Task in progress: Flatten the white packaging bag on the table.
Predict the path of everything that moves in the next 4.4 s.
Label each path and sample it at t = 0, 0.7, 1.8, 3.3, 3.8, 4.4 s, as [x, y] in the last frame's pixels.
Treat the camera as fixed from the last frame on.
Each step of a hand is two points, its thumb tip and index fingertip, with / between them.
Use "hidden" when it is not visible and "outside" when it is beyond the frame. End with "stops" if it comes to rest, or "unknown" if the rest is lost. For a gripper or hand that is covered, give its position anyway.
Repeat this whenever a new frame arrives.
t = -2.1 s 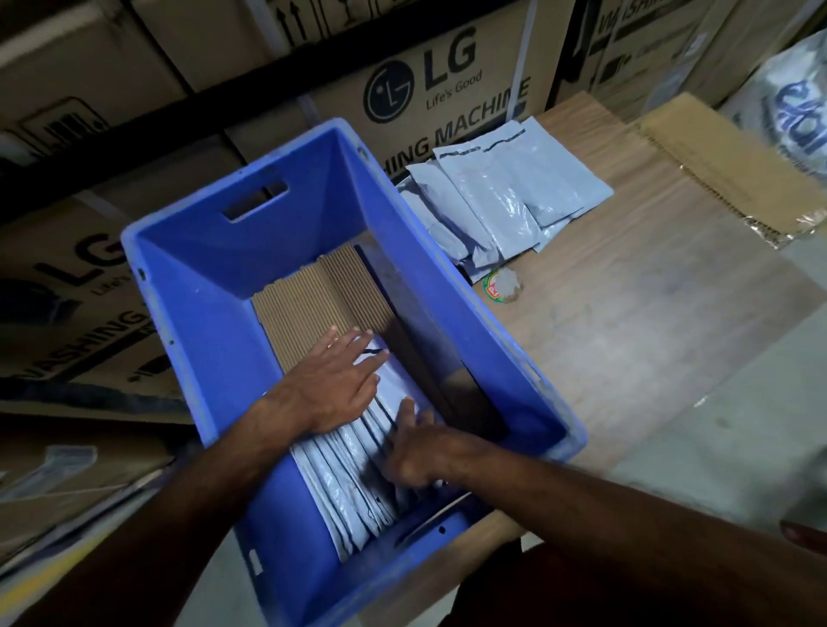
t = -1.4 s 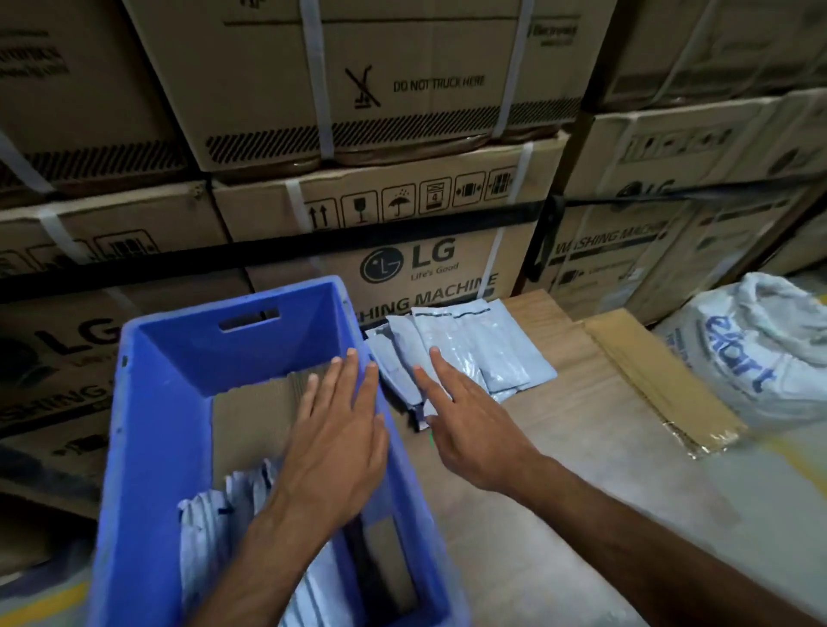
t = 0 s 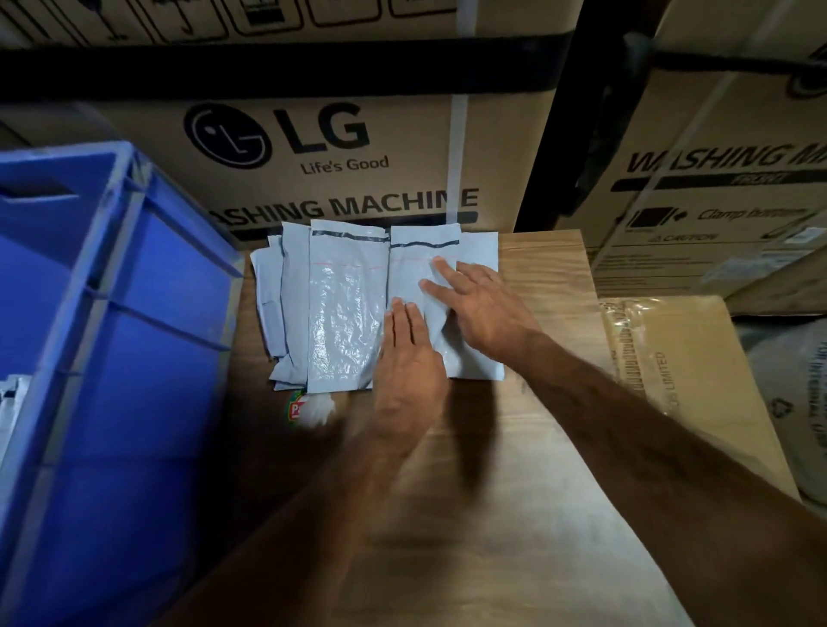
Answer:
white packaging bag: [424, 297] [418, 559] [417, 559] [416, 576] [420, 571] [388, 556]
left hand: [428, 353]/[405, 308] [307, 625]/[372, 545] [409, 595]/[403, 524] outside/[376, 555] [358, 617]/[377, 543] [331, 545]/[337, 481]
right hand: [461, 313]/[429, 281] outside/[429, 561] [451, 576]/[453, 513] [430, 616]/[426, 536] [464, 602]/[438, 528] [433, 574]/[404, 495]

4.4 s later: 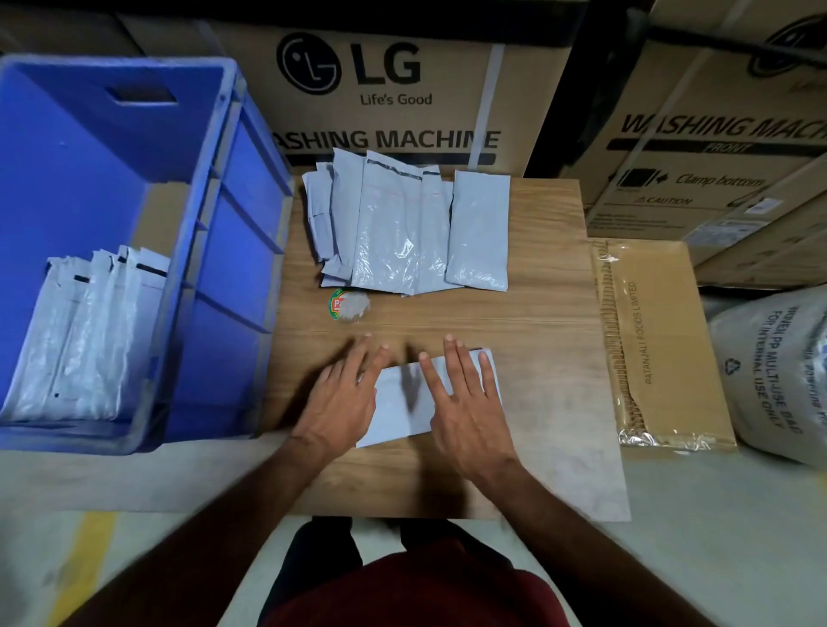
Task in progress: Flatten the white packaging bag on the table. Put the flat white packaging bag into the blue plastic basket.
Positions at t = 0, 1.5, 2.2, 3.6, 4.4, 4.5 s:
white packaging bag: [416, 397] [420, 388] [418, 390] outside [131, 328] [136, 332]
left hand: [370, 394]/[379, 344] [403, 413]/[407, 371] [389, 425]/[383, 376] outside [138, 283]/[184, 301] [131, 293]/[183, 307]
right hand: [449, 408]/[431, 354] [440, 415]/[444, 373] [413, 419]/[413, 376] [23, 320]/[9, 235] [114, 380]/[182, 332] [124, 384]/[194, 354]

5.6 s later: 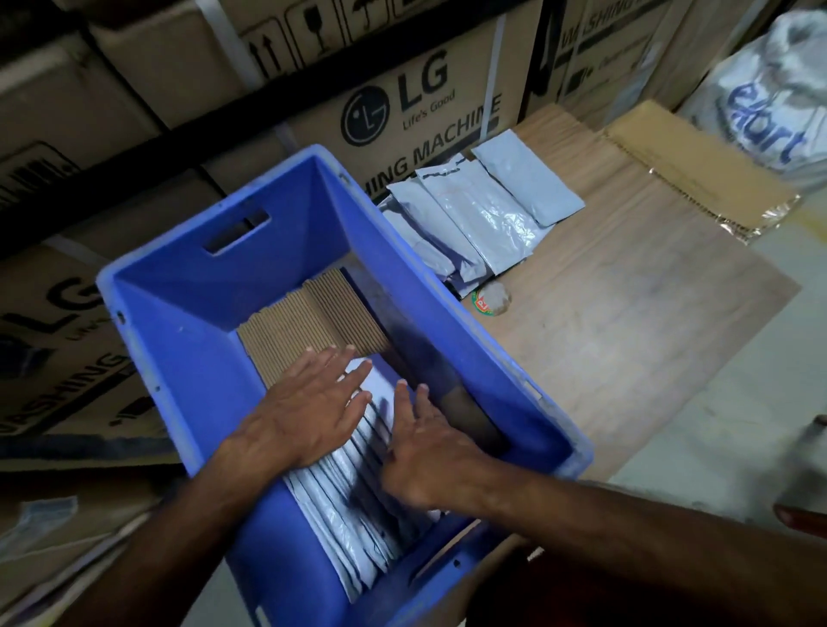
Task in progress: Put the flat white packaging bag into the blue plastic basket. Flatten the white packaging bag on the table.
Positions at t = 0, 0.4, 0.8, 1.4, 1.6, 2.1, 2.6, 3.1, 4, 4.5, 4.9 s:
white packaging bag: [388, 407] [421, 422] [421, 422] hidden hidden hidden hidden hidden hidden hidden hidden
white packaging bag: [474, 219] [474, 219] [474, 219] [474, 219] [466, 212] [529, 212] [623, 326] [615, 330] stops
left hand: [366, 394]/[364, 360] [381, 339]/[363, 296] [523, 231]/[479, 181] [538, 229]/[489, 235] [514, 249]/[478, 243] [551, 273]/[527, 249] [607, 398]/[592, 358] [607, 361]/[572, 340] [635, 341]/[605, 308] [617, 351]/[583, 326] [618, 362]/[572, 345]
right hand: [386, 455]/[405, 378] [441, 329]/[423, 253] [550, 252]/[516, 209] [530, 225]/[490, 193] [518, 206]/[486, 196] [572, 217]/[535, 198] [671, 341]/[618, 329] [631, 345]/[599, 315] [650, 308]/[630, 277] [642, 325]/[616, 296] [631, 345]/[601, 317]

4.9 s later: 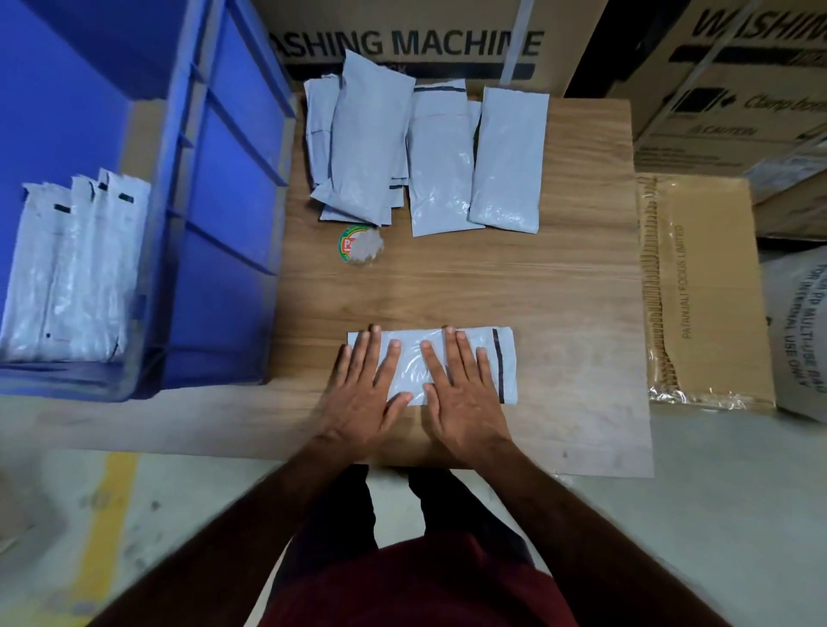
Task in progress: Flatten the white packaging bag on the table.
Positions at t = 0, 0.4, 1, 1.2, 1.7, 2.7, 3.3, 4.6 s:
white packaging bag: [432, 366] [433, 374] [423, 379] [418, 370] [436, 367] [434, 368] [440, 366] [437, 313]
left hand: [404, 389]/[389, 344] [402, 394]/[405, 359] [394, 380]/[411, 328] [386, 361]/[391, 308] [390, 383]/[385, 339] [451, 382]/[453, 337] [434, 377]/[430, 334] [375, 335]/[409, 293]
right hand: [431, 387]/[432, 342] [445, 414]/[449, 359] [474, 389]/[456, 329] [479, 388]/[463, 321] [420, 385]/[422, 341] [481, 375]/[495, 336] [457, 373]/[463, 333] [474, 364]/[453, 293]

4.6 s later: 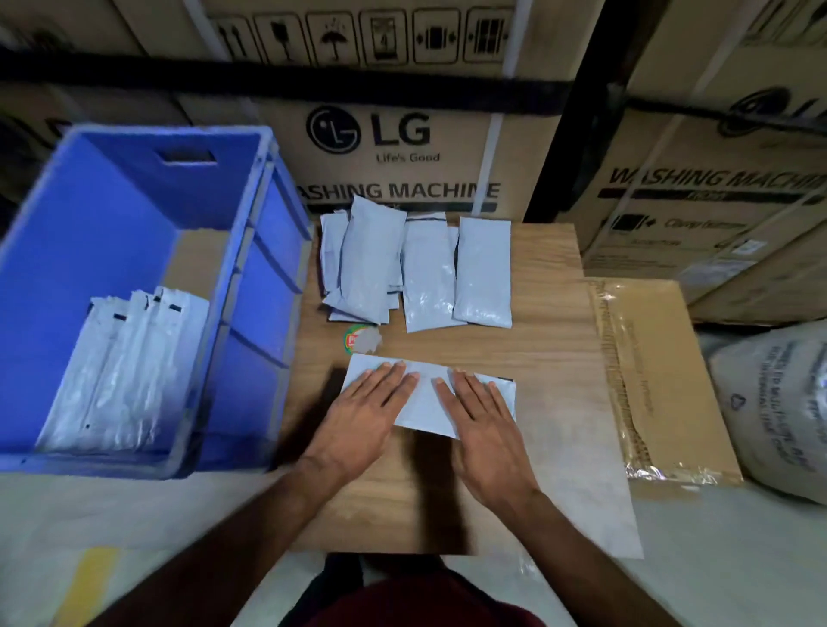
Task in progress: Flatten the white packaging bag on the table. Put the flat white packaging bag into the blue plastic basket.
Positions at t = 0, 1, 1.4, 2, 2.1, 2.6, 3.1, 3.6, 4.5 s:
white packaging bag: [429, 397] [129, 293] [192, 329] [195, 366] [191, 365] [173, 356] [185, 366] stops
left hand: [377, 417]/[405, 380] [19, 294]/[101, 264] [145, 283]/[194, 291] [169, 343]/[213, 337] [161, 344]/[213, 336] [126, 318]/[197, 309] [122, 268]/[163, 231] [334, 273]/[328, 238] [353, 296]/[340, 269]
right hand: [464, 442]/[442, 379] [98, 355]/[89, 288] [140, 370]/[185, 322] [144, 410]/[209, 385] [137, 406]/[200, 374] [129, 392]/[197, 354] [195, 317]/[215, 252] [390, 300]/[378, 257] [396, 263]/[367, 230]

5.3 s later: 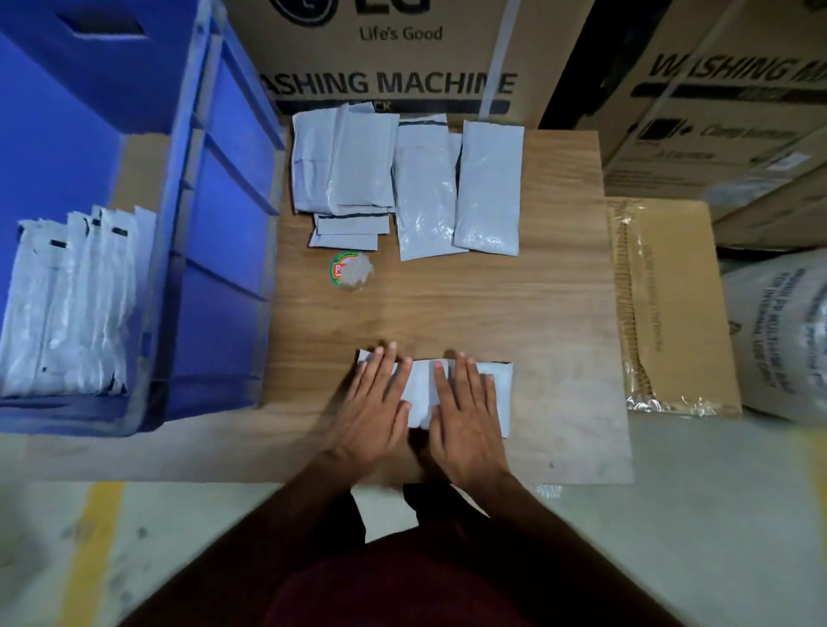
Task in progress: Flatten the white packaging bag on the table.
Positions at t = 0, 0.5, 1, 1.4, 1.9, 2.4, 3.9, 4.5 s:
white packaging bag: [432, 394] [430, 392] [430, 396] [432, 396] [429, 397] [430, 397] [414, 402] [424, 392]
left hand: [400, 403]/[398, 362] [405, 403]/[397, 363] [433, 409]/[422, 366] [459, 417]/[462, 369] [435, 408]/[431, 365] [415, 406]/[411, 363] [369, 406]/[407, 345] [388, 410]/[391, 366]
right hand: [439, 412]/[441, 364] [435, 406]/[439, 363] [463, 405]/[467, 364] [487, 405]/[496, 365] [465, 403]/[473, 364] [444, 409]/[445, 369] [465, 420]/[446, 355] [419, 412]/[420, 368]

